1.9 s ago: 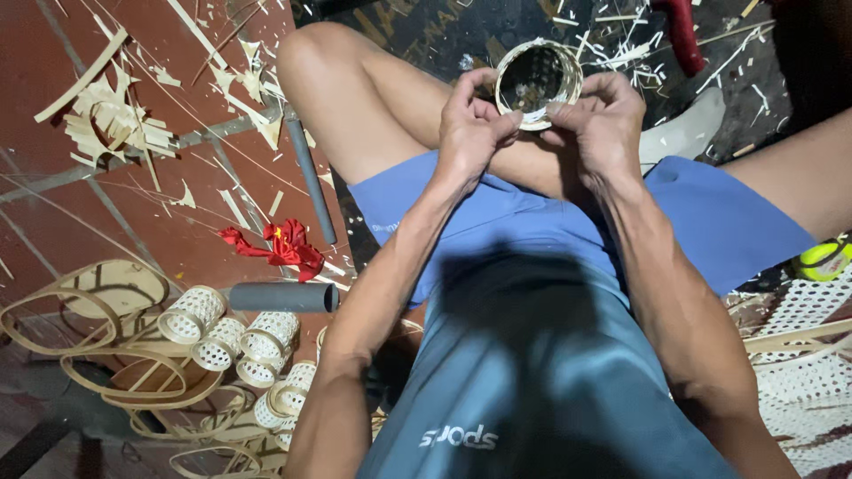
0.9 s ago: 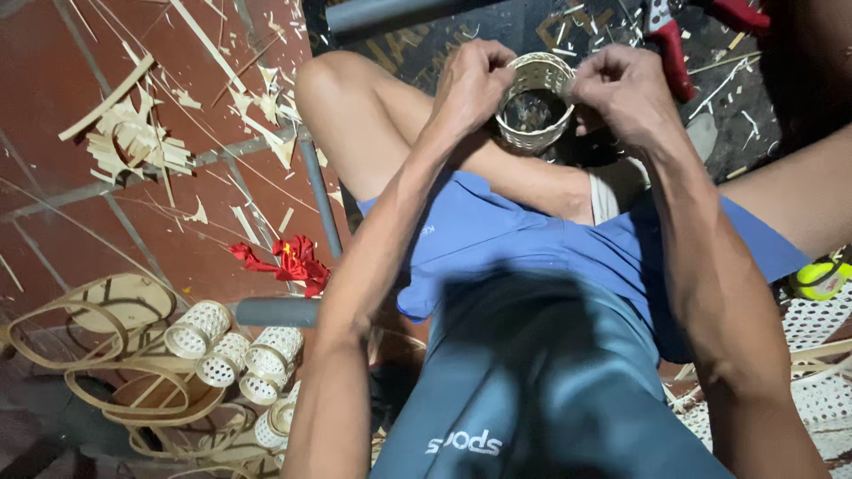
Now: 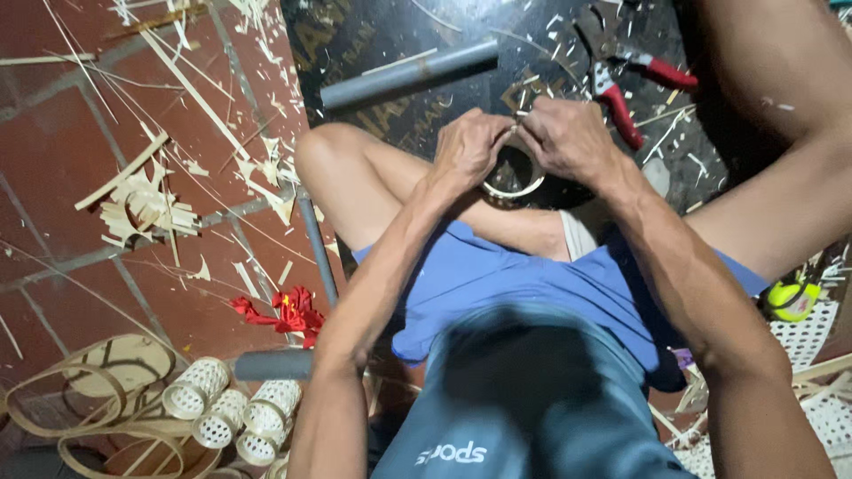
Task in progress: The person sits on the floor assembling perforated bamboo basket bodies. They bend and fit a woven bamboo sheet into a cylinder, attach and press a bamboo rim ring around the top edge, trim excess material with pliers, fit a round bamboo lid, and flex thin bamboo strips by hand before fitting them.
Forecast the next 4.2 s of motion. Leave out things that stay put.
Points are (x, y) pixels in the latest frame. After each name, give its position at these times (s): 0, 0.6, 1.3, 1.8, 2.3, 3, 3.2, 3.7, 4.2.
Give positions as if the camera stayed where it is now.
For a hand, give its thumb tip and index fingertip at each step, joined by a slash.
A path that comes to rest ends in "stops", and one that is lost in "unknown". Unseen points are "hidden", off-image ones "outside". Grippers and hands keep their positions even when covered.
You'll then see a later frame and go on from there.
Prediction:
perforated bamboo basket body: (513, 165) (505, 142) (512, 144) (497, 140) (506, 134) stops
left hand: (509, 133)/(510, 130) (487, 121)/(487, 108) (490, 129)/(489, 118) (471, 138)/(473, 122) (470, 130)/(473, 113) (472, 134)/(476, 116) (493, 166)/(475, 118) (501, 161)/(480, 116) (504, 158)/(479, 111)
right hand: (517, 134)/(538, 132) (509, 105)/(516, 91) unknown

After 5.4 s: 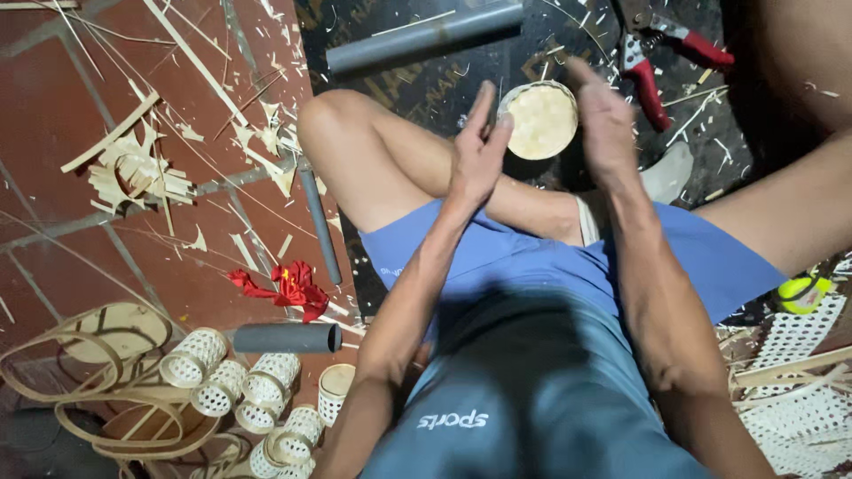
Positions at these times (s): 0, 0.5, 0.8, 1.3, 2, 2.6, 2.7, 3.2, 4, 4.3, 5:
perforated bamboo basket body: (538, 121) (535, 117) (536, 138) (545, 126) (582, 177) (542, 125) (533, 137) (537, 133) (549, 105) stops
round woven bamboo disc: (539, 122) (534, 124) (534, 147) (546, 143) (566, 175) (537, 142) (533, 138) (536, 136) (549, 104) stops
left hand: (503, 120)/(489, 88) (501, 131)/(497, 104) (499, 150)/(502, 127) (505, 142)/(511, 126) (519, 195)/(514, 184) (507, 131)/(506, 111) (510, 109)/(509, 94) (506, 123)/(505, 112) (480, 126)/(484, 119) (455, 127)/(458, 118) (461, 74)/(464, 54)
right hand: (587, 89)/(577, 67) (575, 131)/(572, 122) (573, 161)/(574, 160) (585, 139)/(581, 121) (624, 193)/(632, 183) (585, 143)/(571, 155) (573, 145)/(562, 161) (564, 116)/(567, 106) outside (806, 181)/(809, 167) outside

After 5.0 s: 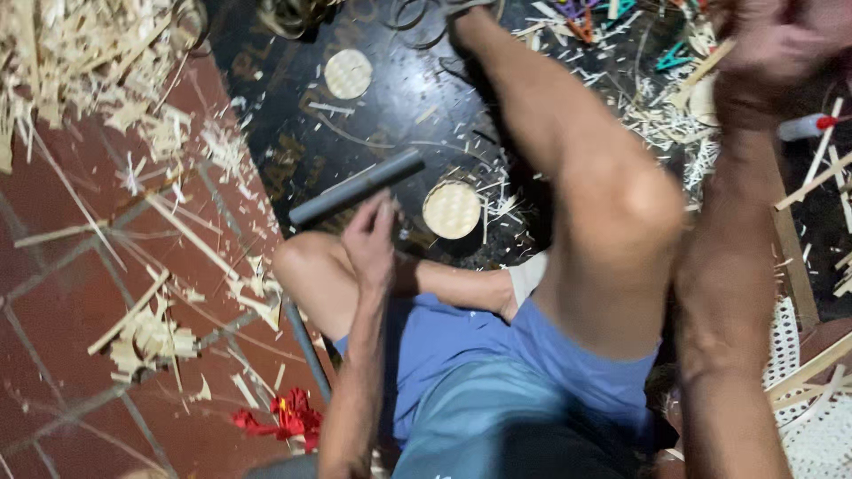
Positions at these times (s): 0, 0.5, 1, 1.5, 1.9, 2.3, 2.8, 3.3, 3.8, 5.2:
thin bamboo strip: hidden (378, 157) (370, 195) (357, 211) (350, 213) (349, 215) (352, 213) (389, 188) (348, 196) (342, 206)
black pliers: (475, 75) (475, 75) (472, 64) (453, 160) (456, 181) (445, 183) (452, 210) (487, 169) (460, 183) (451, 192)
left hand: (388, 201)/(389, 187) (375, 163)/(383, 142) (403, 176)/(412, 161) (415, 166)/(420, 154) (416, 177)/(419, 172) (409, 175)/(412, 172) (417, 196)/(415, 192) (276, 226)/(286, 222) (344, 189)/(357, 173) (423, 178)/(427, 177)
right hand: outside (489, 132)/(492, 109) (491, 84)/(495, 61) (501, 194)/(488, 176) (502, 208)/(493, 200) (489, 218)/(489, 205) (500, 247)/(494, 241) (516, 220)/(517, 209) (508, 205)/(501, 188) (510, 219)/(506, 204)

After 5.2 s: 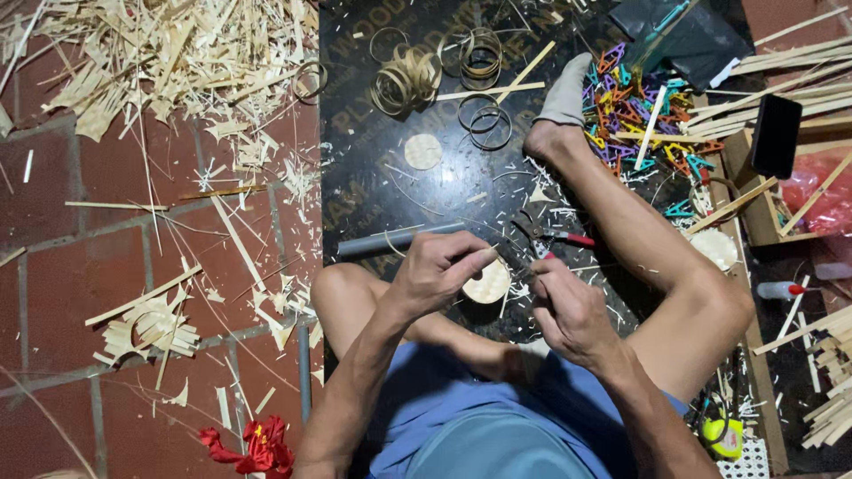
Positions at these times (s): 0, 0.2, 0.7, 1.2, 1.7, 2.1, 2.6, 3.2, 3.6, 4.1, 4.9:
thin bamboo strip: (415, 259) (417, 252) (409, 269) (427, 261) (406, 262) (389, 263) (393, 266) (403, 262) (427, 277) (504, 293) (488, 280)
black pliers: (527, 270) (524, 275) (515, 272) (530, 248) (504, 185) stops
red-handled pruning shears: (546, 241) (546, 241) (546, 241) (546, 241) (542, 236) (555, 256) (521, 324) (549, 267) (563, 259) (550, 259) (550, 259)
left hand: (489, 255)/(489, 255) (496, 266)/(494, 262) (491, 264)/(493, 258) (454, 257)/(463, 250) (453, 272)/(458, 270) (465, 278)/(464, 274) (470, 287)/(466, 278) (452, 290)/(452, 286) (349, 277)/(369, 279) (426, 304)/(433, 304) (482, 334)/(488, 323)
right hand: (543, 308)/(543, 294) (543, 321)/(538, 304) (544, 311)/(541, 294) (537, 272)/(531, 255) (532, 263)/(550, 222) (552, 277)/(563, 261) (525, 339)/(511, 284) (546, 289)/(552, 263) (534, 272)/(535, 257) (595, 280)/(584, 276) (523, 331)/(509, 321)

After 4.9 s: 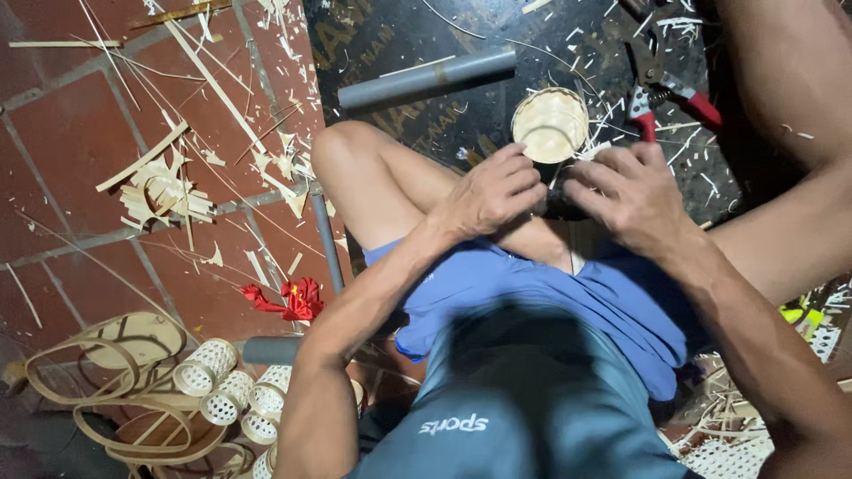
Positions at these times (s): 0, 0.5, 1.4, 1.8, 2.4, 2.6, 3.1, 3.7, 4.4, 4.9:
perforated bamboo basket body: (550, 125) (550, 125) (550, 125) (550, 125) (550, 125) (550, 125) (550, 125) (550, 125) (617, 116) (553, 121)
thin bamboo strip: (547, 128) (512, 193) (438, 144) (473, 148) (498, 224) (490, 240) (467, 241) (289, 223) (389, 226) (428, 187)
left hand: (530, 203)/(540, 190) (360, 151)/(384, 151) (266, 145)/(278, 138) (372, 109)/(389, 101) (454, 228)/(462, 221) (456, 249)/(464, 243) (479, 314)/(471, 293) (159, 232)/(169, 229) (279, 196)/(286, 187) (333, 179)/(342, 170)
right hand: (586, 199)/(570, 184) (604, 154)/(618, 99) (790, 13)/outside (487, 166)/(483, 149) (480, 251)/(481, 242) (478, 278)/(480, 250) (483, 326)/(476, 289) (736, 114)/(756, 90) (631, 127)/(640, 123) (637, 97)/(618, 96)

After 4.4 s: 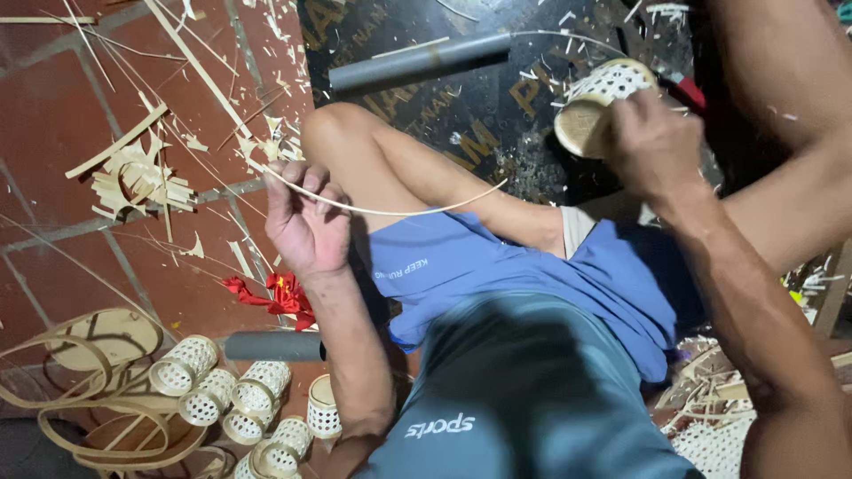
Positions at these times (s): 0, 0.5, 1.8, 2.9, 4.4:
perforated bamboo basket body: (603, 106) (541, 112) (534, 122) (526, 128) (530, 130)
round woven bamboo disc: (542, 100) (542, 100) (535, 122) stops
thin bamboo strip: (379, 213) (420, 173) (531, 91) (529, 98) (532, 103)
left hand: (266, 181)/(274, 171) (323, 163)/(332, 154) (518, 176)/(527, 168) (507, 154)/(502, 156) (505, 175)/(515, 168)
right hand: (616, 119)/(624, 115) (622, 87)/(604, 87) (561, 172)/(561, 156) (542, 176)/(544, 157) (551, 176)/(545, 167)

